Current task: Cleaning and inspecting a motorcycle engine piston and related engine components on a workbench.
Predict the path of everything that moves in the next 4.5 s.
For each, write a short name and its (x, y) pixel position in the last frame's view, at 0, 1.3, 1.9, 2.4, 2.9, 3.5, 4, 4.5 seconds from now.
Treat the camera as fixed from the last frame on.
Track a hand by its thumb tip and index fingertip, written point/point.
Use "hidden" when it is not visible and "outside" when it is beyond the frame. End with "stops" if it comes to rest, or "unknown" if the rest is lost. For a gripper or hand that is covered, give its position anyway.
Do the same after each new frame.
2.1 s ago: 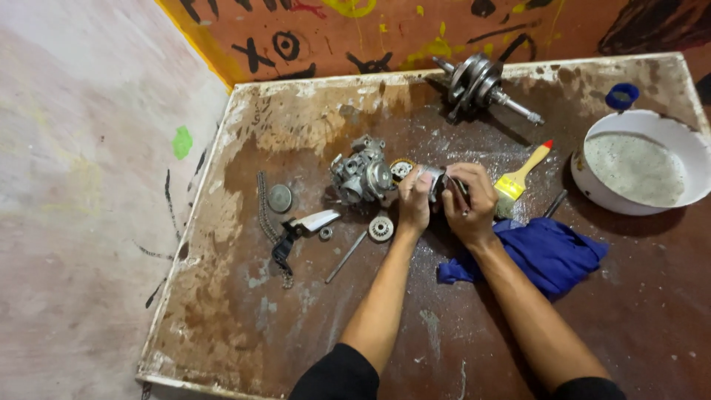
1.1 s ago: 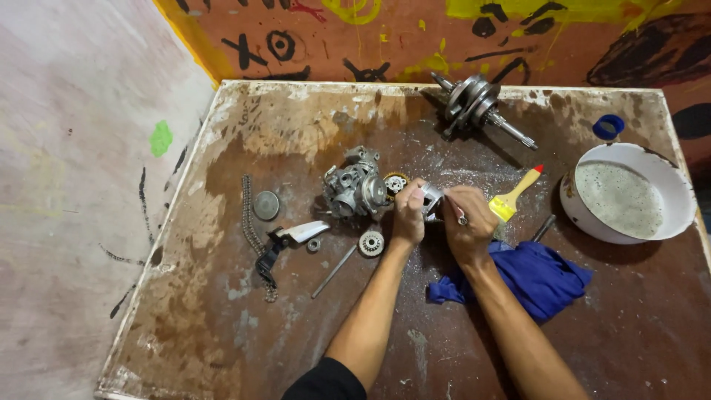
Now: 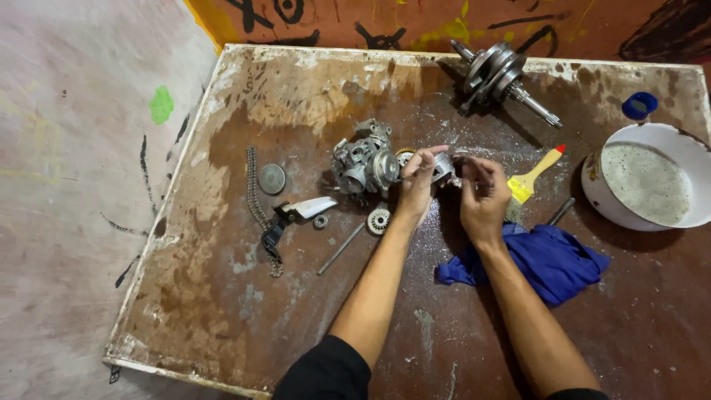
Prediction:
right hand: (465, 170)/(467, 162) (450, 183)/(449, 171) (453, 186)/(449, 180) (458, 180)/(453, 169) stops

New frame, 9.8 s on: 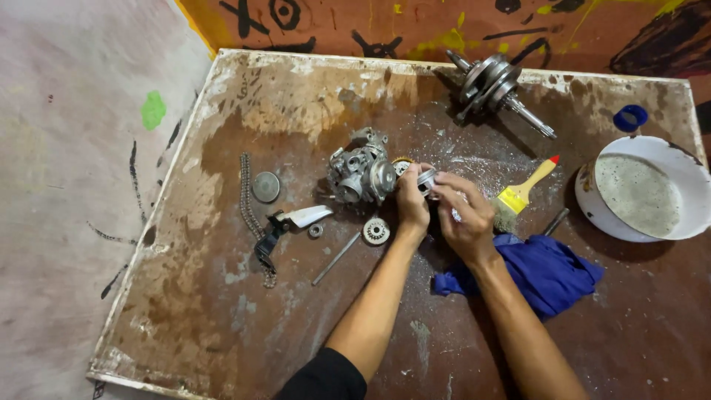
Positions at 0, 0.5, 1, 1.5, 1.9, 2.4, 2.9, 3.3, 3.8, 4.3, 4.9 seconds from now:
small thin metal scraping tool: (453, 209) (461, 202) (453, 203) (454, 209) (451, 197) (451, 195) (453, 198) (452, 199) (445, 186) (446, 184) (451, 191)
left hand: (410, 168)/(430, 172) (429, 164)/(432, 160) (427, 177)/(438, 174) (426, 174)/(436, 174) (424, 173)/(433, 171) (423, 173)/(432, 171) (424, 173)/(433, 171) (423, 172)/(432, 172) stops

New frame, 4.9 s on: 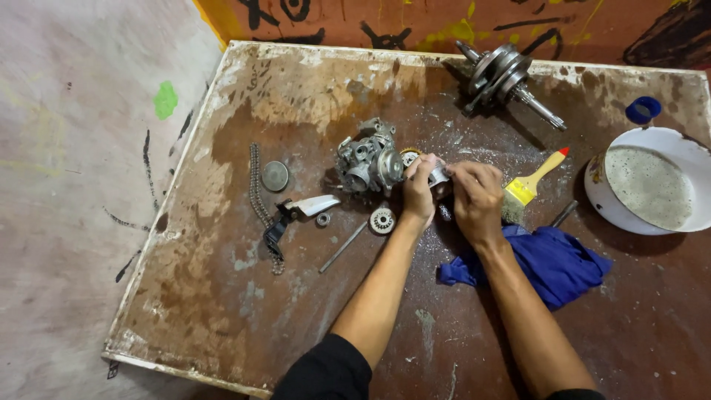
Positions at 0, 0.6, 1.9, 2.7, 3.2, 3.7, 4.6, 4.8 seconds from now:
small thin metal scraping tool: (458, 181) (463, 188) (460, 200) (459, 200) (457, 199) (458, 201) (460, 193) (460, 200)
right hand: (456, 176)/(449, 170) (448, 182)/(442, 179) (452, 185)/(445, 180) (452, 184)/(443, 177) (445, 185)/(439, 177) (446, 187)/(442, 178) (454, 180)/(448, 173) (451, 184)/(443, 180)

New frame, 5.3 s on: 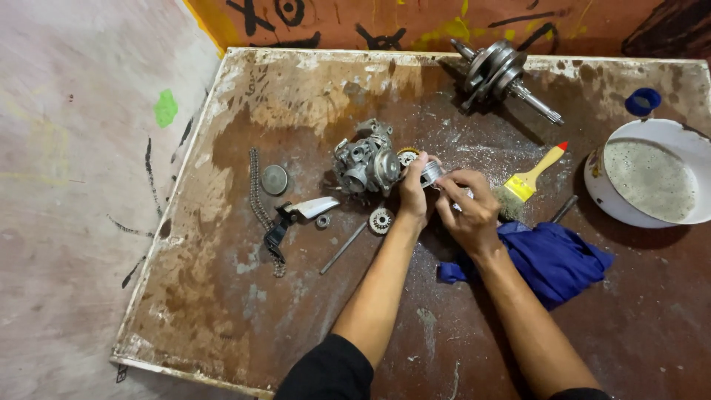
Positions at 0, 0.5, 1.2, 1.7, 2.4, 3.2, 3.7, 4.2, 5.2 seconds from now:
silver engine piston: (430, 173) (428, 173) (431, 174) (431, 173) (433, 175) (445, 167) (451, 168) (453, 170) (441, 175)
small thin metal scraping tool: (457, 200) (458, 201) (460, 196) (460, 199) (467, 186) (470, 193) (474, 192) (484, 190) (477, 193)
left hand: (420, 156)/(436, 162) (420, 155)/(435, 162) (422, 158)/(434, 163) (422, 156)/(436, 163) (422, 155)/(438, 161) (432, 179)/(454, 146) (443, 179)/(459, 149) (446, 178)/(461, 149) (436, 155)/(442, 151)
right hand: (444, 191)/(440, 179) (448, 188)/(441, 178) (453, 178)/(444, 173) (452, 184)/(444, 178) (470, 175)/(463, 169) (448, 186)/(466, 158) (455, 184)/(471, 161) (475, 193)/(493, 188) (466, 175)/(478, 162)

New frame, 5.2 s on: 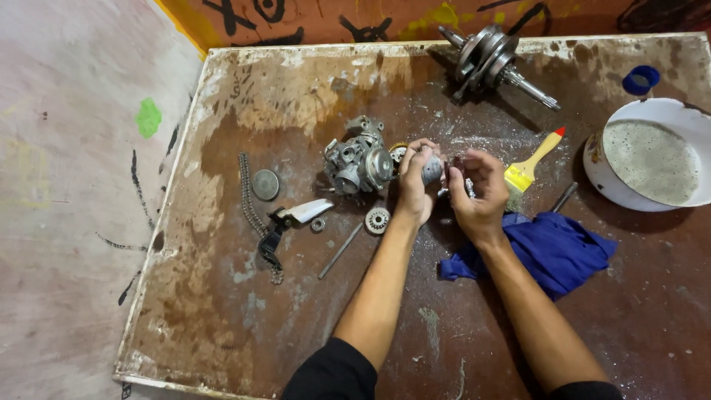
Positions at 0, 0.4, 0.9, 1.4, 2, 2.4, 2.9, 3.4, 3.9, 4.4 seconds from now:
silver engine piston: (431, 169) (431, 176) (435, 182) (436, 180) (430, 178) (433, 182) (436, 185) (434, 182) (435, 184) (429, 181)
left hand: (424, 149)/(431, 145) (425, 157)/(437, 162) (432, 165)/(446, 174) (427, 163)/(444, 172) (425, 158)/(442, 171) (427, 160)/(444, 172) (432, 163)/(445, 175) (428, 159)/(444, 173) (429, 161)/(446, 173) (412, 154)/(434, 164)
right hand: (455, 169)/(466, 155) (447, 172)/(451, 171) (447, 169)/(454, 180) (443, 181)/(453, 192) (443, 176)/(450, 188) (447, 172)/(455, 184) (453, 167)/(458, 185) (450, 171)/(454, 186) (450, 178)/(455, 196) (453, 171)/(442, 173)

